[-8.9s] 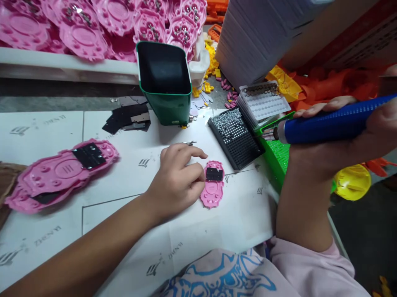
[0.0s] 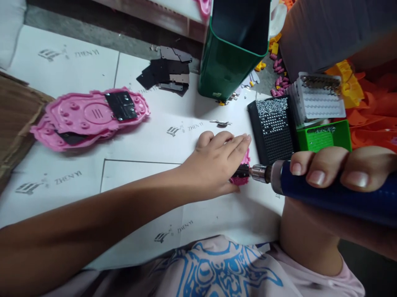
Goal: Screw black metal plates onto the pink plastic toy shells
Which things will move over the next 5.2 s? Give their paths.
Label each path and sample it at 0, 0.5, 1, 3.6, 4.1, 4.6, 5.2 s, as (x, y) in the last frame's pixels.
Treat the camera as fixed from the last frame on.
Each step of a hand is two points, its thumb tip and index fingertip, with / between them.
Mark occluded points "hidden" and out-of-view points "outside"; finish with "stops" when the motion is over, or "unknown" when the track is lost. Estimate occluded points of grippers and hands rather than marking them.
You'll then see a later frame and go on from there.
blue electric screwdriver: hidden hidden (320, 190) hidden outside outside outside
pink toy shell with black plate: (242, 169) (241, 169) (241, 171) (118, 154) (105, 164) stops
left hand: (238, 179)/(246, 139) (239, 178)/(247, 139) (239, 179)/(247, 139) (151, 146)/(100, 105) (167, 48)/(150, 13) (150, 34)/outside outside

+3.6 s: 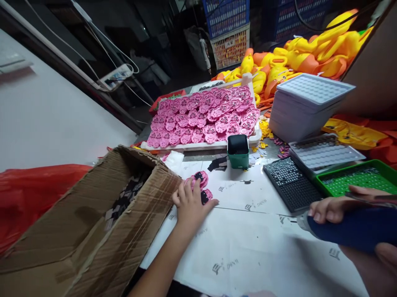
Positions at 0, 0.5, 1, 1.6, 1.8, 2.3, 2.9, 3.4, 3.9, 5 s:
blue electric screwdriver: hidden (373, 225) (372, 225) (371, 222) (371, 224) (396, 226) outside outside (393, 225) hidden
pink plastic toy shell: hidden hidden hidden hidden hidden (204, 152) (245, 206) stops
left hand: (214, 199)/(199, 181) (220, 156)/(215, 147) (215, 153)/(212, 144) (215, 141)/(205, 132) (214, 138)/(202, 130) (205, 161)/(195, 150) (241, 215)/(236, 195) (208, 73)/(206, 84) (216, 167)/(216, 163) (246, 196)/(243, 193)

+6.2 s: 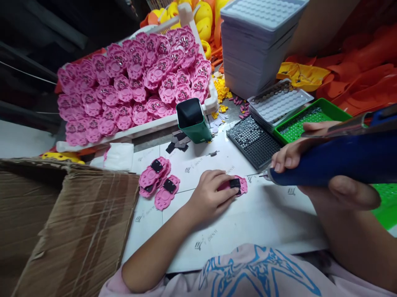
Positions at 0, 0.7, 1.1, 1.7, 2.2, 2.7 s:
blue electric screwdriver: (335, 160) (316, 160) (310, 160) (326, 111) (325, 57) (308, 74)
pink plastic toy shell: (236, 186) (237, 187) (237, 186) (239, 183) (241, 177) (241, 179)
black metal plate: (235, 185) (236, 184) (236, 184) (238, 180) (239, 175) (240, 176)
left hand: (234, 196)/(239, 191) (234, 195)/(239, 191) (234, 195)/(239, 191) (237, 190)/(241, 188) (239, 185)/(244, 183) (240, 186)/(243, 183)
right hand: (337, 185)/(313, 130) (335, 181)/(311, 125) (333, 179)/(312, 123) (324, 105)/(335, 69) (289, 75)/(295, 86) (283, 82)/(298, 75)

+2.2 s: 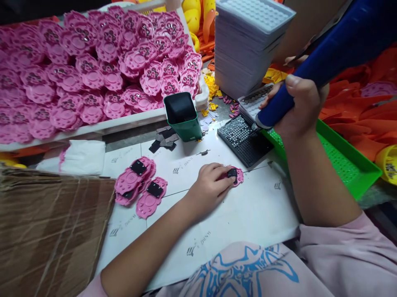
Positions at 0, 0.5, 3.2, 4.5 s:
blue electric screwdriver: (319, 66) (303, 80) (254, 162) (288, 96)
pink plastic toy shell: (233, 177) (233, 178) (236, 178) (233, 194)
black metal plate: (232, 174) (233, 175) (234, 175) (235, 185)
right hand: (287, 79)/(290, 89) (281, 84)/(293, 80) (266, 170)/(253, 161) (274, 89)/(279, 81)

